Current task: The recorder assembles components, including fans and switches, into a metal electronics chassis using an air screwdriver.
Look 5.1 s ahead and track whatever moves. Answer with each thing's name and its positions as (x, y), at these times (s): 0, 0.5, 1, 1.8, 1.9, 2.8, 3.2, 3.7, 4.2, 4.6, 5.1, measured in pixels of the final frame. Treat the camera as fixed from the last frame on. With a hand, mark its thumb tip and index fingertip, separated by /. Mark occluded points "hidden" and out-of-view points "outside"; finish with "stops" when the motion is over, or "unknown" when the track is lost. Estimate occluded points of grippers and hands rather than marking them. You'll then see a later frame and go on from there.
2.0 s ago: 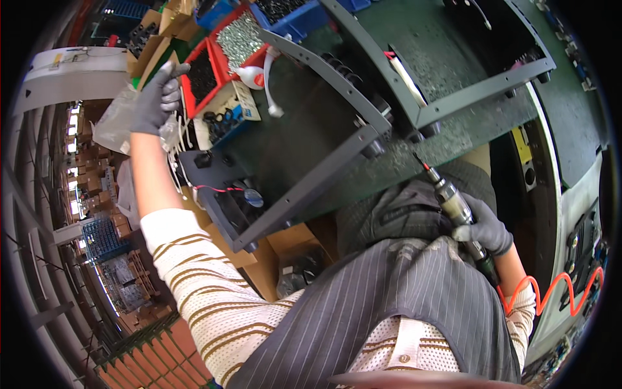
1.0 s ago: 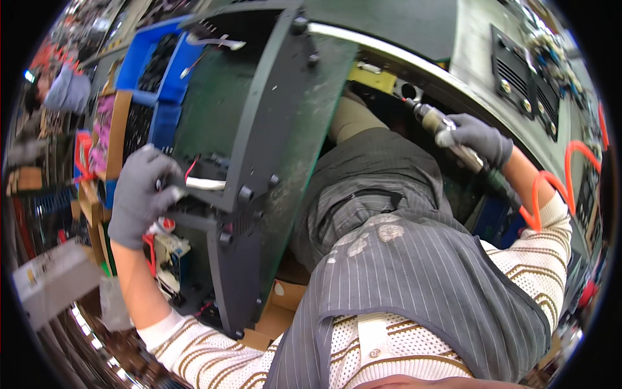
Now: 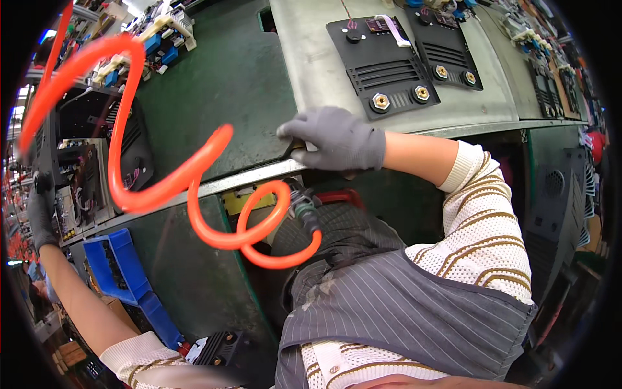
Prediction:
dark metal chassis with front panel: (92, 146) (85, 186) stops
dark metal chassis with front panel: (224, 355) (224, 355) (242, 367) (230, 289) (218, 289) (89, 165) (90, 150) stops
green conveyor pallet: (214, 97) (210, 103) (159, 137) (135, 137) stops
grey conveyor pallet carrying panels: (389, 68) (389, 68) (389, 68) (368, 59) (387, 45) (388, 65) (394, 72) (392, 87) (388, 87) (385, 87) (383, 78)
black rocker switch: hidden hidden hidden hidden hidden hidden hidden hidden (200, 86) (207, 95) (196, 110)
black plastic cable glands: hidden hidden hidden hidden hidden (249, 66) (249, 66) (249, 66) (249, 66) (249, 66) (231, 59)
left hand: (41, 180)/(45, 177) (105, 298)/(89, 285) outside (276, 348)/(266, 341) (285, 342)/(274, 334) (45, 205)/(44, 199) (152, 122)/(153, 115) (209, 99)/(196, 93) (209, 89)/(194, 81) (217, 95)/(201, 94) (246, 76)/(240, 66)
right hand: (302, 164)/(291, 139) (291, 147)/(257, 121) (219, 164)/(196, 141) (383, 5)/outside (484, 14)/(483, 4) (494, 84)/(505, 81) (502, 93)/(512, 88) (505, 97)/(513, 92) unknown

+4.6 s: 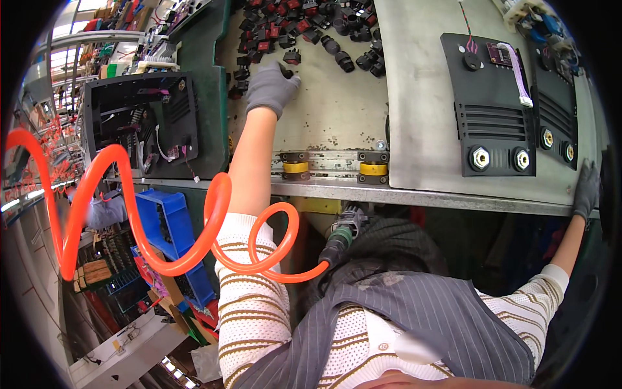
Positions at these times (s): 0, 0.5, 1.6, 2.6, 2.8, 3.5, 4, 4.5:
grey conveyor pallet carrying panels: (481, 102) (483, 95) (364, 82) (351, 63) (359, 69) (357, 77) stops
black rocker switch: (287, 72) (273, 88) hidden hidden hidden hidden hidden hidden
black plastic cable glands: (338, 53) (319, 39) (239, 281) (238, 319) stops
left hand: (298, 74)/(280, 69) (335, 60)/(329, 46) (250, 273)/(244, 266) (242, 312)/(226, 316) (209, 315)/(195, 317) (165, 275)/(167, 281) (166, 275)/(169, 278) (144, 289)/(143, 291)
right hand: (588, 164)/(597, 161) (586, 160)/(594, 159) (511, 148)/(520, 130) (515, 113)/(521, 95) (519, 112)/(525, 97) stops

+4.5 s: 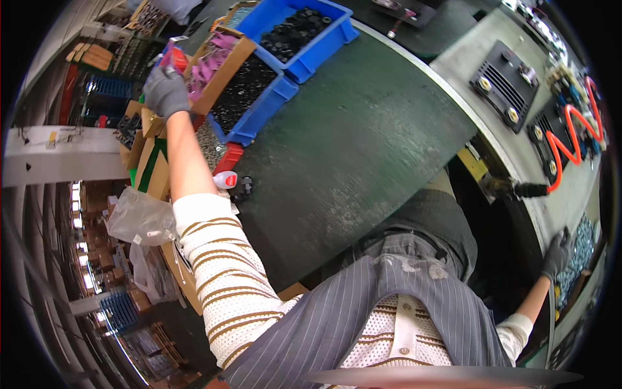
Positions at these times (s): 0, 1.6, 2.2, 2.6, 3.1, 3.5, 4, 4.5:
pink-sleeved metal strip: (167, 56) (459, 72) (489, 85) (511, 108) hidden hidden hidden hidden
pink-sleeved metal strip: (167, 56) (412, 123) stops
silver bolt: hidden (580, 236) (563, 146) (514, 106) hidden hidden hidden hidden
left hand: (168, 64)/(161, 68) (458, 76)/(452, 69) (495, 71)/(498, 62) (528, 94)/(525, 86) (532, 95)/(528, 88) (532, 98)/(532, 90) (525, 92)/(521, 87) (549, 110)/(544, 101)
right hand: (564, 232)/(570, 227) (582, 230)/(585, 221) (567, 153)/(561, 139) (528, 111)/(519, 103) (519, 115)/(516, 105) (513, 107)/(512, 102) (515, 107)/(511, 99) (561, 118)/(560, 112)

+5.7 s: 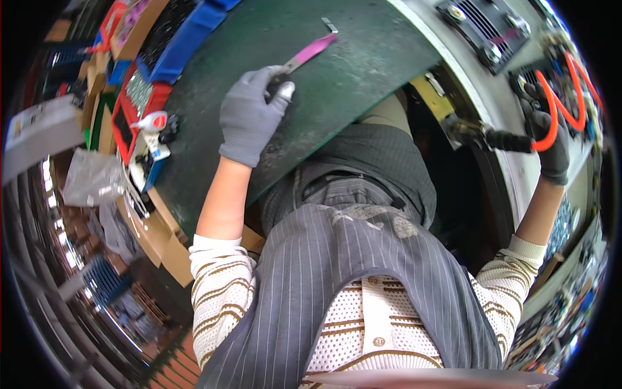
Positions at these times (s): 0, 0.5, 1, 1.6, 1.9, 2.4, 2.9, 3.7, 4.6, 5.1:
air screwdriver with orange coiled hose: (486, 137) (486, 137) (486, 137) (486, 137) (486, 137) (486, 137) (486, 137) (479, 125) (587, 163) (586, 167)
pink-sleeved metal strip: (311, 51) (421, 65) (553, 127) (564, 123) (564, 118) hidden hidden (556, 125) stops
silver bolt: hidden (549, 160) (547, 154) (543, 132) hidden hidden hidden (540, 128) stops
left hand: (292, 87)/(281, 71) (387, 53)/(385, 45) (554, 119)/(557, 115) (564, 129)/(564, 124) (564, 130)/(564, 122) (552, 128)/(553, 121) (425, 24)/(430, 11) (373, 5)/outside (365, 4)/outside (364, 3)/outside
right hand: (544, 107)/(536, 87) (550, 171)/(551, 151) (545, 163)/(547, 147) (536, 131)/(536, 122) (534, 129)/(538, 124) (537, 134)/(543, 130) (538, 131)/(542, 133) (447, 138)/(462, 117) unknown

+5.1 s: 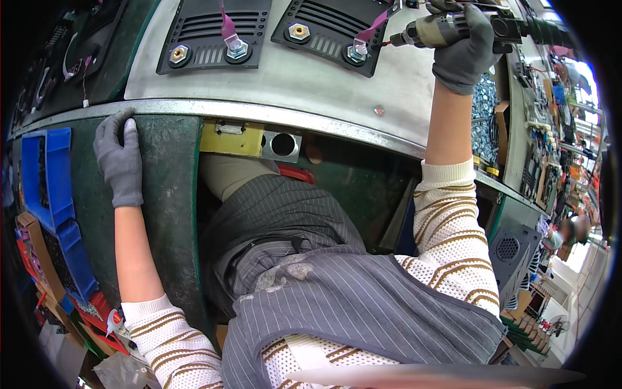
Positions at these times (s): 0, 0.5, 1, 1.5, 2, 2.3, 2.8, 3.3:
air screwdriver with orange coiled hose: (449, 29) (430, 16) (421, 16) (410, 12) (408, 111) (282, 132) (254, 65) (254, 65)
right hand: (485, 9)/outside outside outside outside (352, 122)/(359, 76) (267, 146)/(259, 124) (359, 121)/(380, 87) (427, 100)/(431, 99)

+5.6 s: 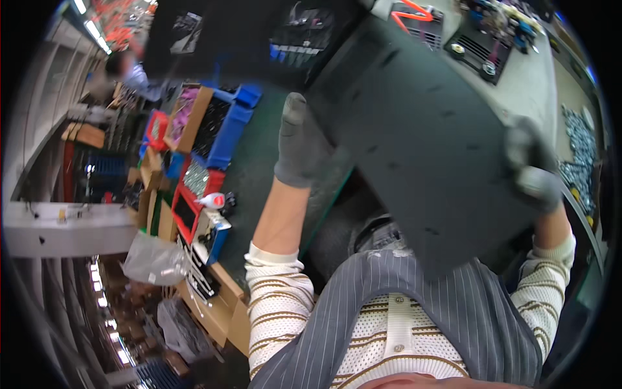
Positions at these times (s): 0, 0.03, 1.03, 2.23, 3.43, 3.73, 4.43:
dark L-shaped vented chassis base: (389, 136) (384, 136) (305, 174) (292, 166) stops
dark L-shaped vented chassis base: (408, 136) (405, 136) (326, 114) (305, 112) stops
handful of black rubber feet: hidden hidden hidden hidden (260, 61) (262, 63) (292, 148)
left hand: (300, 86)/(336, 69) (290, 99)/(322, 81) (293, 213)/(299, 193) (343, 208)/(341, 187) (353, 203)/(344, 177) (351, 203)/(345, 177) (336, 207)/(289, 172)
right hand: (527, 181)/(504, 130) (504, 176)/(476, 124) (360, 87)/(358, 73) (248, 86)/(252, 55) (260, 73)/(258, 64) (258, 68)/(257, 64) (296, 151)/(284, 144)

